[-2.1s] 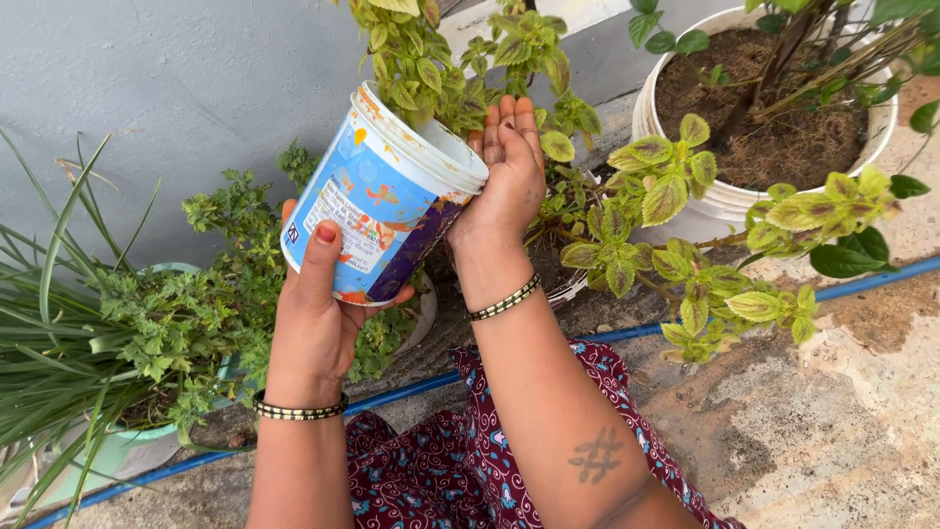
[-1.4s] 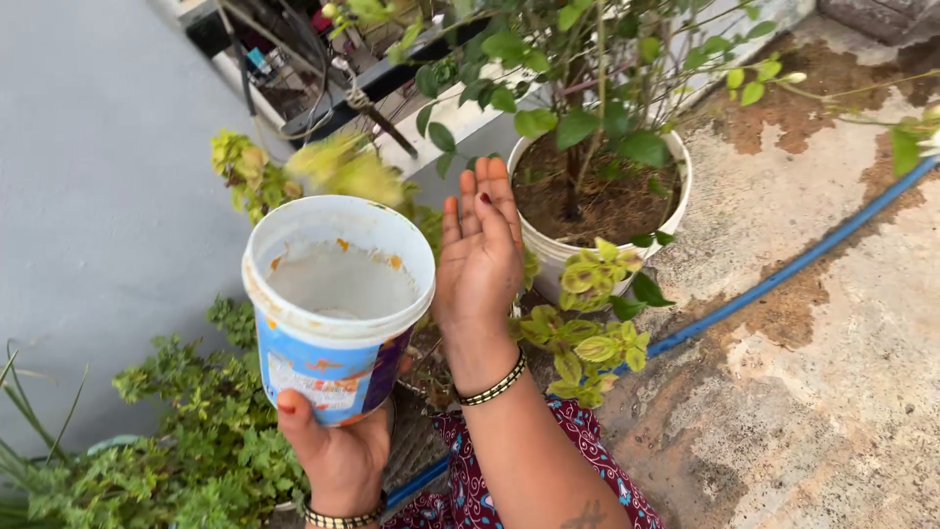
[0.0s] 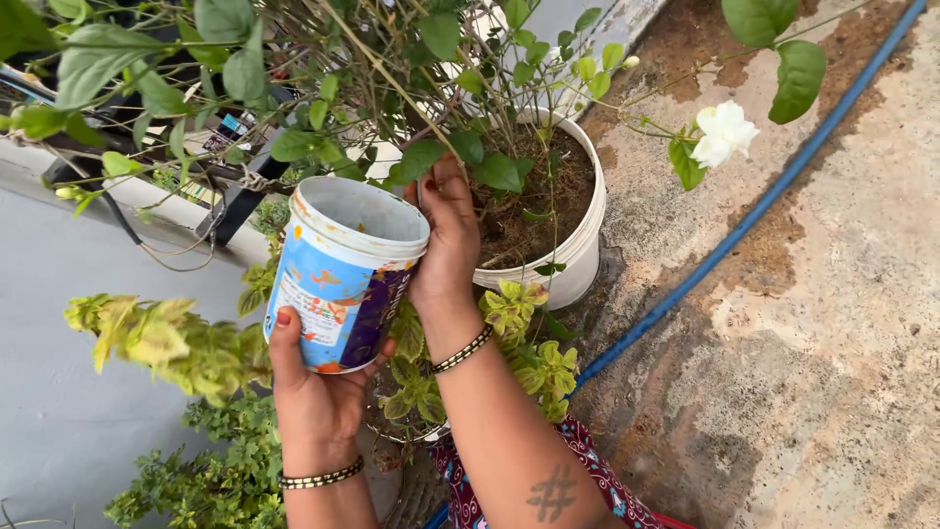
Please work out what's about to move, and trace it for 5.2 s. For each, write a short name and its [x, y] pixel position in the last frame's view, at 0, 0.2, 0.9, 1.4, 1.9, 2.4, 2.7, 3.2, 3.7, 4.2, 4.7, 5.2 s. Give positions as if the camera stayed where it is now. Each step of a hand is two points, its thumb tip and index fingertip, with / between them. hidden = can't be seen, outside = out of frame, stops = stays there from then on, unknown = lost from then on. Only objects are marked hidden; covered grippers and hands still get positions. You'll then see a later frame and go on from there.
left hand: [278, 312]/[321, 278] [276, 311]/[313, 282] [280, 334]/[308, 288] [282, 335]/[276, 293] [293, 338]/[259, 298] [293, 337]/[260, 300] [292, 334]/[257, 299] [292, 334]/[256, 301] [286, 336]/[250, 303] stops
right hand: [433, 187]/[442, 154] [433, 192]/[437, 159] [422, 222]/[430, 166] [422, 209]/[427, 166] [425, 208]/[424, 167] [425, 213]/[435, 168] [424, 212]/[431, 166] [421, 213]/[423, 170] [422, 215]/[428, 175] [421, 217]/[428, 174] [417, 215]/[418, 182] [420, 217]/[424, 181]

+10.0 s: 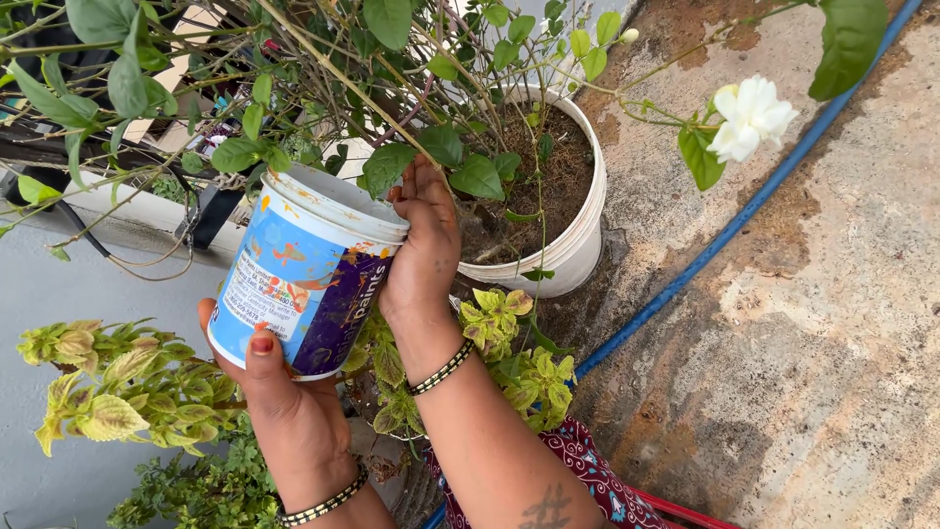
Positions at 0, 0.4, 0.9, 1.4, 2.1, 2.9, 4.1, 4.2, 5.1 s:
small blue and white paint tub: [308, 270] [308, 271] [307, 271] [308, 270] [308, 271] [307, 276] outside outside outside
left hand: [255, 340]/[205, 307] [256, 339]/[205, 308] [255, 339]/[204, 308] [257, 339]/[202, 308] [256, 337]/[203, 309] [261, 339]/[206, 312] outside outside outside
right hand: [406, 203]/[416, 153] [408, 202]/[416, 155] [407, 202]/[416, 156] [408, 203]/[418, 154] [407, 204]/[412, 159] [406, 205]/[417, 157] [267, 479]/[267, 477] [271, 503]/[269, 501] outside

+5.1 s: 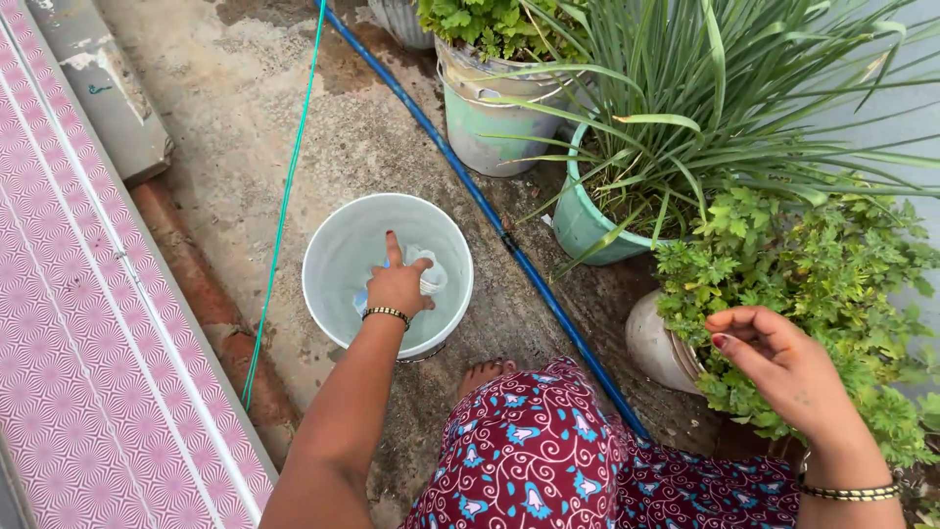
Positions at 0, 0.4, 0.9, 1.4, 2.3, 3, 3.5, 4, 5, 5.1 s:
small blue and white paint tub: [414, 279] [419, 269] [401, 270] [486, 214] [690, 221] [649, 226] [603, 166] [606, 144] [714, 101] [710, 109]
left hand: [426, 312]/[430, 264] [438, 306]/[418, 287] [420, 298]/[386, 283] [517, 269]/[443, 256] [708, 272]/[634, 236] [688, 299]/[613, 259] [636, 244]/[568, 211] [613, 230]/[537, 49] [715, 190]/[666, 23] [713, 196]/[668, 29]
right hand: [723, 342]/[714, 324] [715, 331]/[705, 315] [684, 328]/[674, 309] [658, 291]/[656, 265] [768, 303]/[781, 226] [705, 174]/[682, 114] [657, 148]/[634, 70] [662, 127]/[644, 58] [779, 107]/[789, 34] [797, 85]/[788, 37]

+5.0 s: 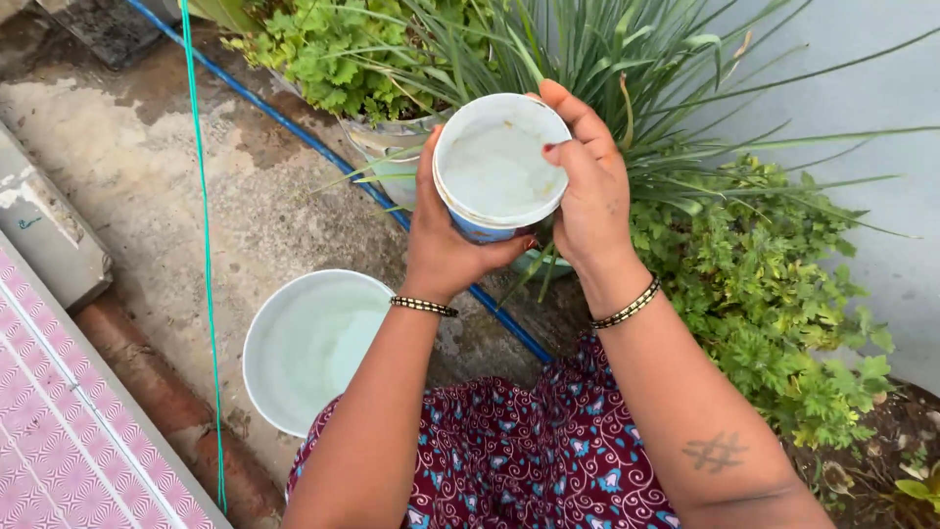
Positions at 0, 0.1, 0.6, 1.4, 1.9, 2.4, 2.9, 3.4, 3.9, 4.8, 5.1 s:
small blue and white paint tub: [501, 170] [500, 177] [468, 207] [464, 192] [474, 186] [484, 185] [484, 186] [496, 182] [515, 179] [524, 169] [518, 160]
left hand: [531, 240]/[432, 126] [525, 247]/[434, 130] [501, 262]/[403, 148] [497, 250]/[405, 138] [501, 250]/[420, 119] [503, 247]/[438, 113] [508, 243]/[439, 112] [515, 225]/[434, 103] [533, 223]/[452, 92] [425, 188]/[504, 176] [422, 177]/[484, 154]
right hand: [554, 161]/[547, 102] [564, 140]/[549, 103] [545, 138]/[526, 122] [541, 140]/[545, 114] [553, 141]/[552, 110] [553, 139]/[554, 108] [553, 137]/[558, 109] [617, 137]/[589, 124] [616, 150]/[598, 131] [543, 169]/[592, 150] [567, 162]/[592, 108]

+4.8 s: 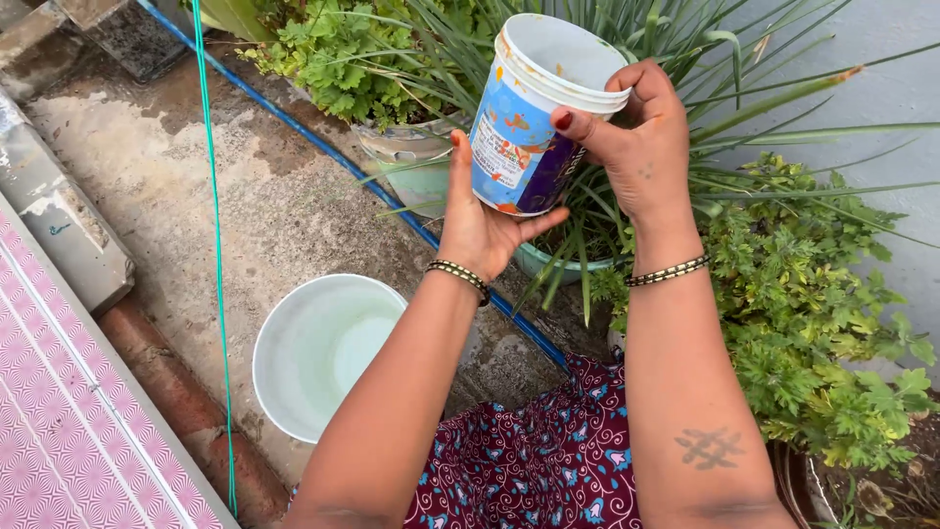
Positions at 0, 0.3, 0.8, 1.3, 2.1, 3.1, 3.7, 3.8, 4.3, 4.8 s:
left hand: [448, 136]/[523, 133] [444, 127]/[505, 112] [443, 126]/[495, 111] [453, 123]/[504, 111] [471, 119]/[517, 113] [477, 118]/[525, 115] stops
right hand: [563, 110]/[611, 96] [587, 99]/[611, 54] [662, 75]/[631, 65] [654, 78]/[632, 67] [653, 87]/[624, 65] [653, 93]/[627, 68] [645, 100]/[620, 75] stops

